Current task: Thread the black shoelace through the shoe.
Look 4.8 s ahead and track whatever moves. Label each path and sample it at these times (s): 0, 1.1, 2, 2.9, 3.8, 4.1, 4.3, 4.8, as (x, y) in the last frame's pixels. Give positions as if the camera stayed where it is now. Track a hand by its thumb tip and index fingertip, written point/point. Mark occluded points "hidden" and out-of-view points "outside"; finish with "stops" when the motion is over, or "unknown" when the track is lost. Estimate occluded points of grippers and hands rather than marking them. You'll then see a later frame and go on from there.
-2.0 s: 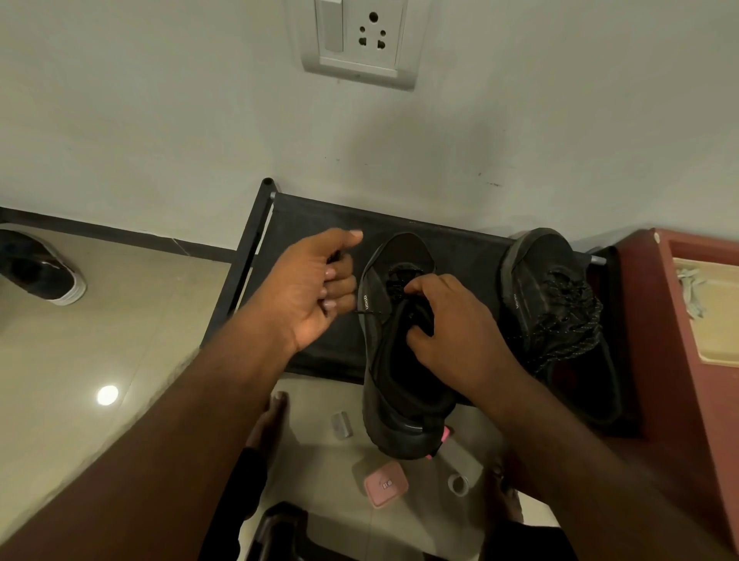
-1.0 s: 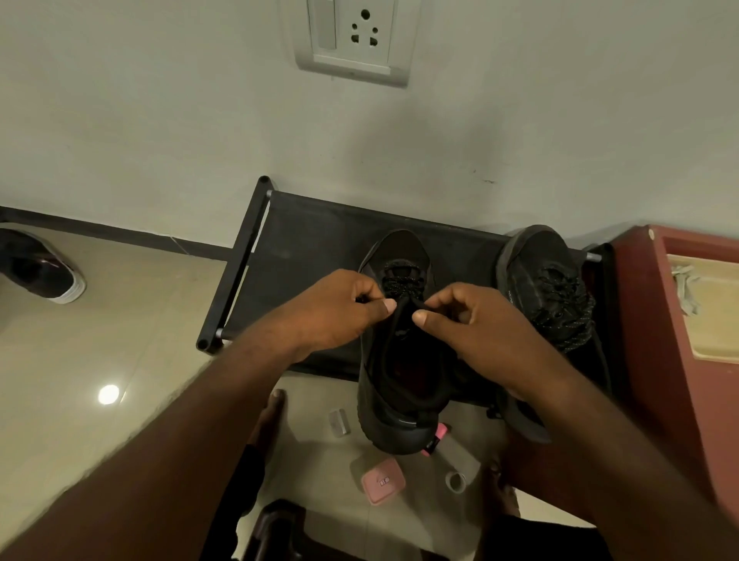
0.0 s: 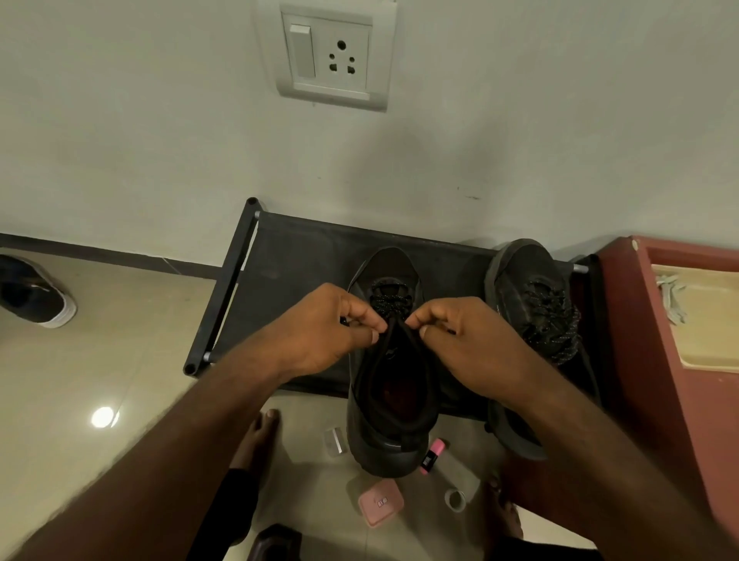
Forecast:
black shoelace: (393, 304) (392, 301) (396, 233) (393, 279) (395, 297) (396, 296) (393, 296) (367, 294)
left hand: (379, 334)/(392, 331) (387, 310)/(387, 320) (393, 284)/(386, 297) (400, 315)/(408, 323) (384, 304)/(394, 285) (404, 305)/(392, 300) (400, 315)/(393, 319) (253, 230)/(255, 241)
right hand: (424, 325)/(402, 332) (401, 316)/(406, 328) (415, 286)/(439, 269) (398, 308)/(389, 300) (410, 305)/(410, 285) (401, 309)/(406, 292) (400, 305)/(411, 293) (405, 314)/(402, 304)

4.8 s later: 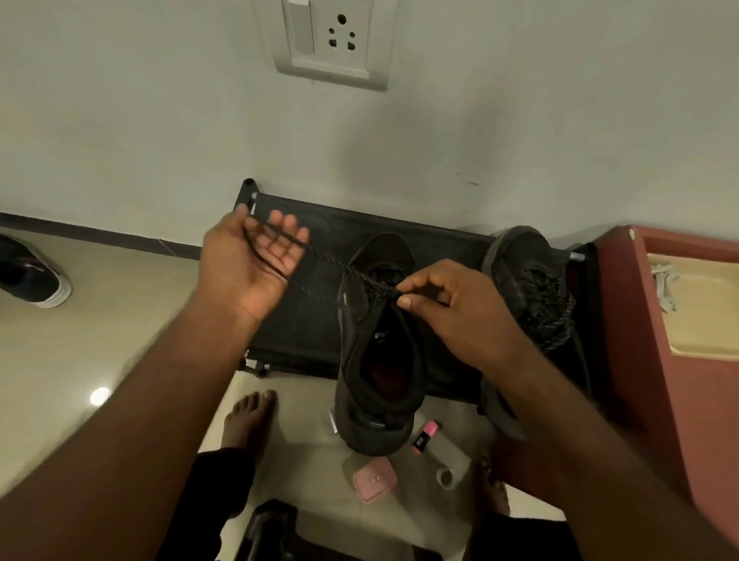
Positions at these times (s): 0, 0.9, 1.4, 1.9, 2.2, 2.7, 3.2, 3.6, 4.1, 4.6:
black shoelace: (364, 278) (392, 283) (388, 281) (391, 287) (418, 271) (385, 288) (425, 295) (400, 275) (382, 274) (389, 273)
left hand: (249, 211)/(251, 222) (383, 282)/(374, 296) (389, 288)/(362, 311) (385, 292)/(372, 309) (424, 294)/(414, 248) (364, 249)/(356, 233) (411, 286)/(425, 276) (380, 262)/(389, 250) (369, 244)/(360, 221) (369, 291)/(371, 295)
right hand: (401, 298)/(398, 289) (405, 288)/(404, 297) (401, 305)/(395, 308) (408, 305)/(406, 315) (427, 273)/(422, 255) (470, 261)/(468, 269) (449, 260)/(445, 232) (436, 262)/(428, 256) (387, 285)/(371, 270) (398, 275)/(385, 283)

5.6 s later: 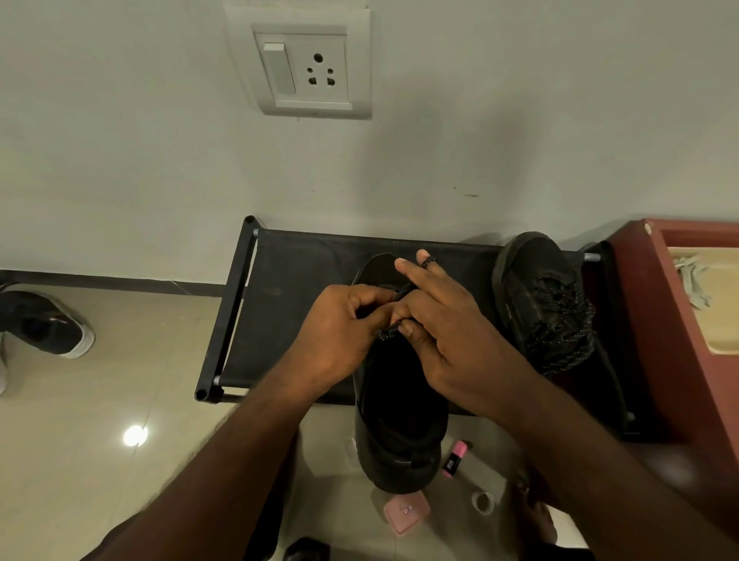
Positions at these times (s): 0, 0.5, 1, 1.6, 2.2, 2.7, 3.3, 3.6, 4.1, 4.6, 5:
black sneaker: (400, 379) (400, 379) (400, 379) (400, 379) (400, 379) (400, 379) (400, 379) (400, 379) (417, 371) (408, 378) (404, 382)
black sneaker: (551, 324) (551, 324) (551, 324) (551, 324) (551, 324) (551, 324) (551, 324) (551, 324) (551, 324) (554, 336) (512, 356)
black shoelace: (389, 325) (401, 296) (394, 313) (395, 306) (386, 309) (382, 321) (390, 319) (402, 319) stops
left hand: (396, 305)/(414, 304) (403, 317)/(414, 317) (389, 318)/(402, 302) (404, 322)/(394, 272) (376, 294)/(368, 312) (335, 315)/(317, 331) (339, 320)/(331, 338) (393, 304)/(389, 291) (437, 402)/(427, 406) (449, 453)/(418, 398) (415, 453)/(403, 423)
right hand: (404, 323)/(392, 326) (411, 298)/(408, 289) (396, 329)/(393, 333) (411, 308)/(406, 324) (395, 307)/(394, 328) (405, 328)/(413, 339) (422, 327)/(428, 325) (458, 308)/(457, 279) (451, 405)/(430, 389) (546, 443)/(579, 398) (501, 454)/(530, 457)

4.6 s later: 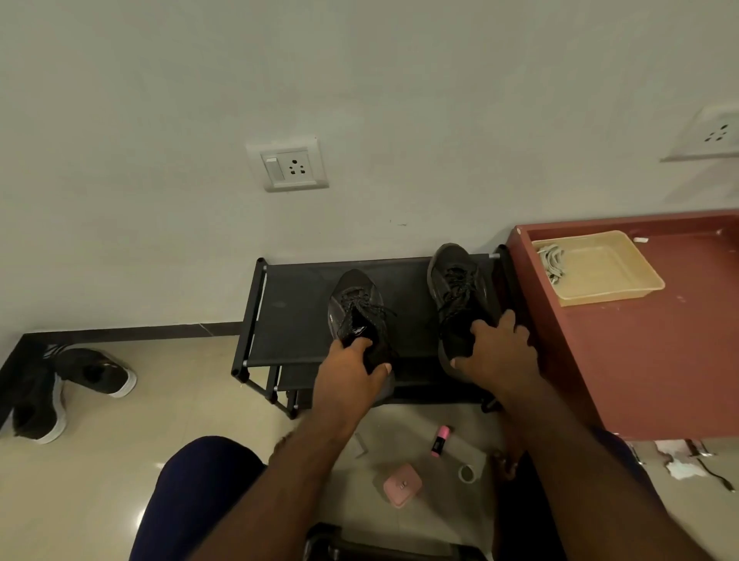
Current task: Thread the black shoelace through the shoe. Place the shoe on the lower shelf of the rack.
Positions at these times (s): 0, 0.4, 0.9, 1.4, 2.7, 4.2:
black sneaker: (359, 324) (358, 327) (357, 322) (361, 319) (370, 451) (388, 382)
black sneaker: (462, 303) (431, 315) (411, 318) (418, 322) (432, 454) (408, 384)
left hand: (387, 364)/(370, 341) (369, 371)/(362, 357) (372, 388)/(365, 362) (367, 382)/(366, 365) (387, 520)/(381, 501) (383, 383)/(379, 371)
right hand: (454, 361)/(475, 334) (423, 367)/(438, 364) (402, 383)/(408, 379) (404, 394)/(405, 389) (431, 534)/(440, 543) (415, 390)/(419, 380)

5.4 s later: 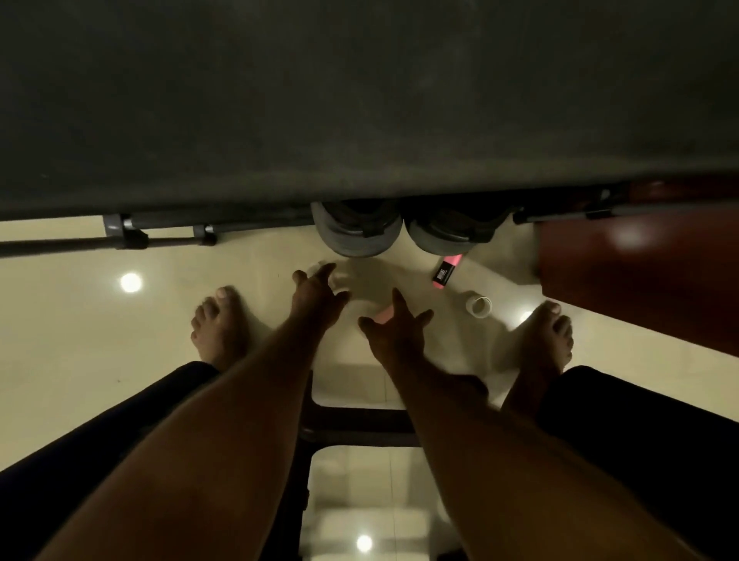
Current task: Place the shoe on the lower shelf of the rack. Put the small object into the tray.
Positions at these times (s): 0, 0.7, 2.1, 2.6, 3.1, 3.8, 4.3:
small pink box: (385, 315) (390, 309) hidden hidden outside outside outside
small clear plastic case: (337, 279) hidden hidden hidden outside outside outside
right hand: (361, 318)/(396, 289) (376, 311)/(387, 295) unknown

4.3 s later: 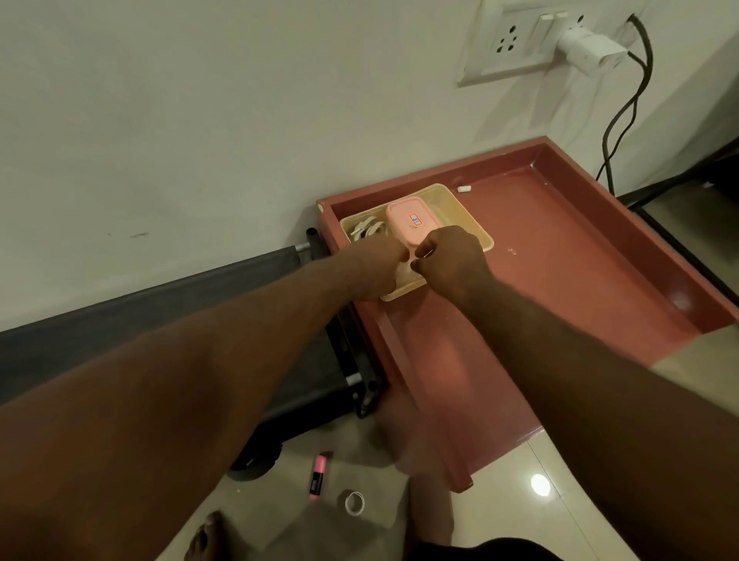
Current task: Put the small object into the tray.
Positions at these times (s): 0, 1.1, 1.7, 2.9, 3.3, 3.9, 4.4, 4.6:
pink and black highlighter: (318, 477) (318, 477) (319, 470) (339, 470) (361, 412) (466, 237) (443, 216) (440, 209)
small white tape roll: (354, 502) (354, 502) (354, 504) (353, 484) (381, 440) hidden hidden hidden
left hand: (391, 275)/(406, 249) (284, 511)/(302, 502) (314, 525)/(319, 502) (333, 500)/(334, 468) (356, 504)/(359, 461) (444, 269)/(429, 234) (418, 253)/(424, 227) (413, 248)/(424, 222)
right hand: (415, 264)/(417, 256) (291, 542)/outside (334, 560)/(340, 511) (337, 479)/(336, 484) (331, 476)/(344, 506) (464, 234)/(473, 254) (444, 211)/(449, 208) (438, 206)/(447, 199)

